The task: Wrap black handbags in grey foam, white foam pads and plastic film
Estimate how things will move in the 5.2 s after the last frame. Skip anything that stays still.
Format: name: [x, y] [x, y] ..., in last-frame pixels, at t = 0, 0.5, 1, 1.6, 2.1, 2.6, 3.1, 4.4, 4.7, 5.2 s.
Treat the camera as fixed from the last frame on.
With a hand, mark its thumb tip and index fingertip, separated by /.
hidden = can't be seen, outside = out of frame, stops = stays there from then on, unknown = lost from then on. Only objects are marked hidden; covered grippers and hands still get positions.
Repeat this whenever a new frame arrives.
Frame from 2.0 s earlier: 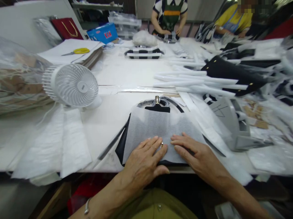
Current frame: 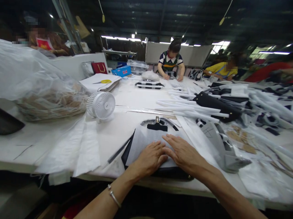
grey foam sheet: [156, 143] [156, 144] [157, 146] [159, 147] [157, 147] [159, 151] stops
left hand: [167, 158]/[170, 149] [162, 163]/[163, 160] [163, 181]/[164, 160] [162, 178]/[164, 160] [157, 158]/[159, 157] [159, 146]/[159, 143] [156, 138]/[156, 133] [152, 134]/[151, 134] [152, 135]/[151, 137] [149, 134]/[150, 133]
right hand: [164, 150]/[161, 140] [165, 158]/[162, 144] [166, 150]/[163, 143] [156, 121]/[157, 120] [155, 130]/[159, 119] [158, 128]/[159, 134] [159, 132]/[159, 135] [160, 131]/[162, 124] [158, 131]/[162, 120] [159, 131]/[160, 130]

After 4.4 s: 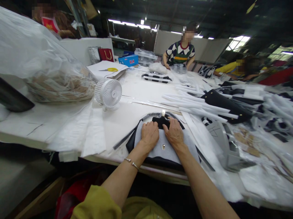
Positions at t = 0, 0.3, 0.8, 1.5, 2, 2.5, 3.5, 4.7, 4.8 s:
left hand: [156, 127]/[156, 127] [157, 128]/[156, 129] [154, 127]/[155, 126] [146, 126]/[152, 122] [164, 170]/[168, 162] [156, 163]/[169, 160] [159, 163]/[166, 158] stops
right hand: [165, 124]/[167, 118] [163, 124]/[167, 114] [165, 124]/[165, 124] [166, 148]/[161, 144] [170, 151]/[162, 148] [165, 152]/[163, 151] [166, 153]/[162, 150] [168, 152]/[166, 153] [167, 151]/[165, 151]

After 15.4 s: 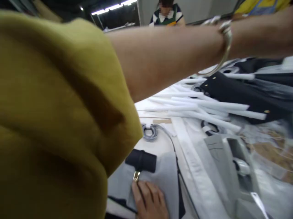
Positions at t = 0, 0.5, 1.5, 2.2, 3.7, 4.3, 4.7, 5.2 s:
grey foam sheet: [144, 179] [144, 179] [144, 179] [144, 179] [138, 179] [139, 177] [138, 182] [137, 182]
white desk fan: hidden hidden [84, 135] [80, 131] [64, 133] stops
right hand: [132, 205]/[131, 188] [137, 206]/[130, 192] [132, 212]/[132, 191] [137, 205]/[132, 191] [139, 210]/[127, 192] [146, 207]/[131, 190] [153, 209]/[133, 198] outside/[130, 202]

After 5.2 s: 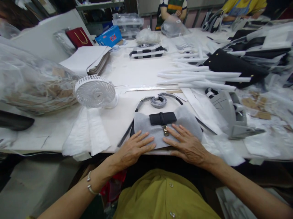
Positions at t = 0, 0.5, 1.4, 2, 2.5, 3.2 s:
left hand: [142, 149]/[157, 146] [174, 135]/[169, 123] [170, 139]/[161, 118] [159, 139]/[153, 120] [156, 144]/[162, 134] [150, 146]/[158, 137]
right hand: [173, 150]/[164, 139] [170, 152]/[164, 139] [169, 125]/[169, 111] [163, 134]/[161, 117] [162, 139]/[161, 121] [163, 147]/[160, 130]

